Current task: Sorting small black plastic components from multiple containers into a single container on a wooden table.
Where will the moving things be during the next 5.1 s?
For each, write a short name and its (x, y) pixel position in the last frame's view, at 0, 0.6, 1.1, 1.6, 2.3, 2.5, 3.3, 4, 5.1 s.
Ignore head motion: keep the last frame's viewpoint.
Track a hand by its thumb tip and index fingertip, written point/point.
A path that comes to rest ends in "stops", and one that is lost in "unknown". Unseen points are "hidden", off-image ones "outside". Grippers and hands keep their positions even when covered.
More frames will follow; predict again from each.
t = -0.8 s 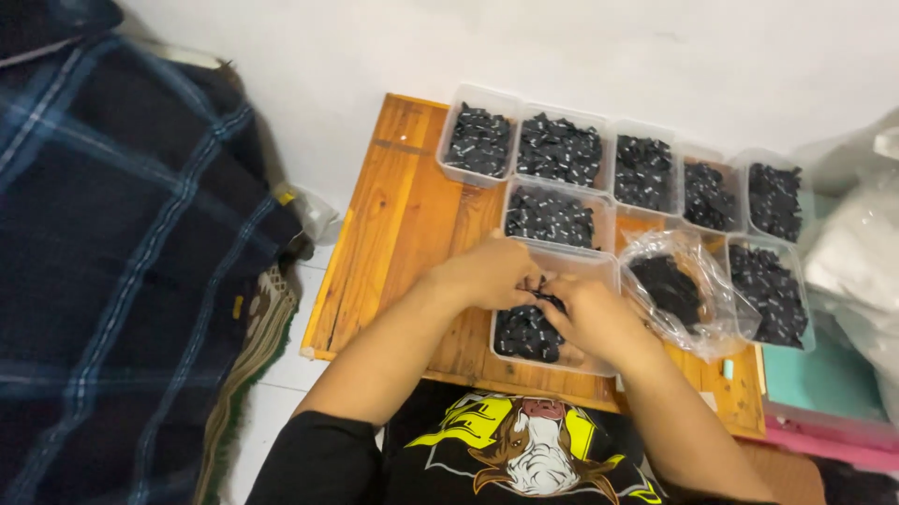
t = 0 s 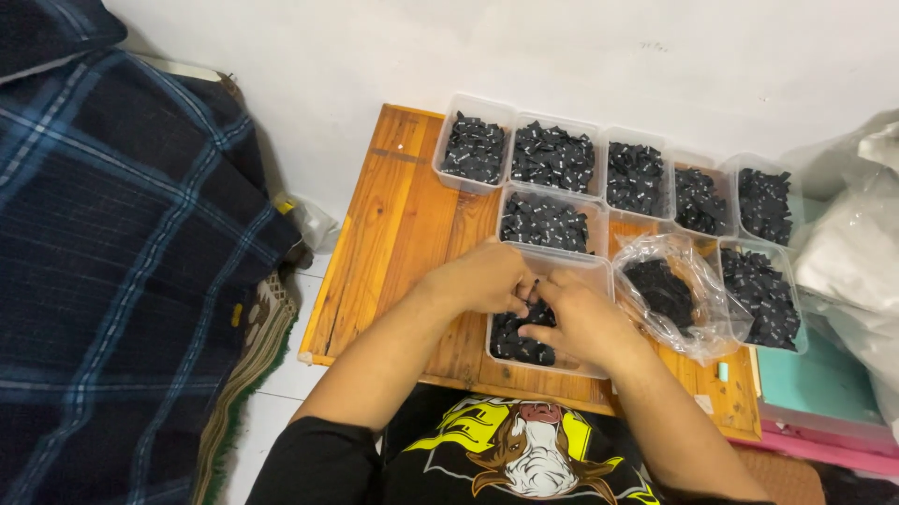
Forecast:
small black component: (535, 289) (534, 287) hidden hidden (540, 291) (544, 283) (588, 237) (566, 256) hidden
small pink object: hidden hidden hidden hidden hidden hidden hidden (766, 464) outside
left hand: (524, 321)/(521, 307) (528, 309)/(521, 301) (504, 244)/(502, 256) (520, 307)/(521, 303) (535, 295)/(536, 302) (539, 283)/(545, 283) (587, 248)/(590, 245) (560, 257)/(563, 253) (578, 271)/(574, 280)
right hand: (529, 336)/(538, 305) (518, 358)/(531, 305) (491, 297)/(486, 277) (526, 333)/(521, 303) (536, 312)/(539, 305) (547, 297)/(543, 287) (601, 241)/(599, 225) (591, 312)/(592, 297) outside

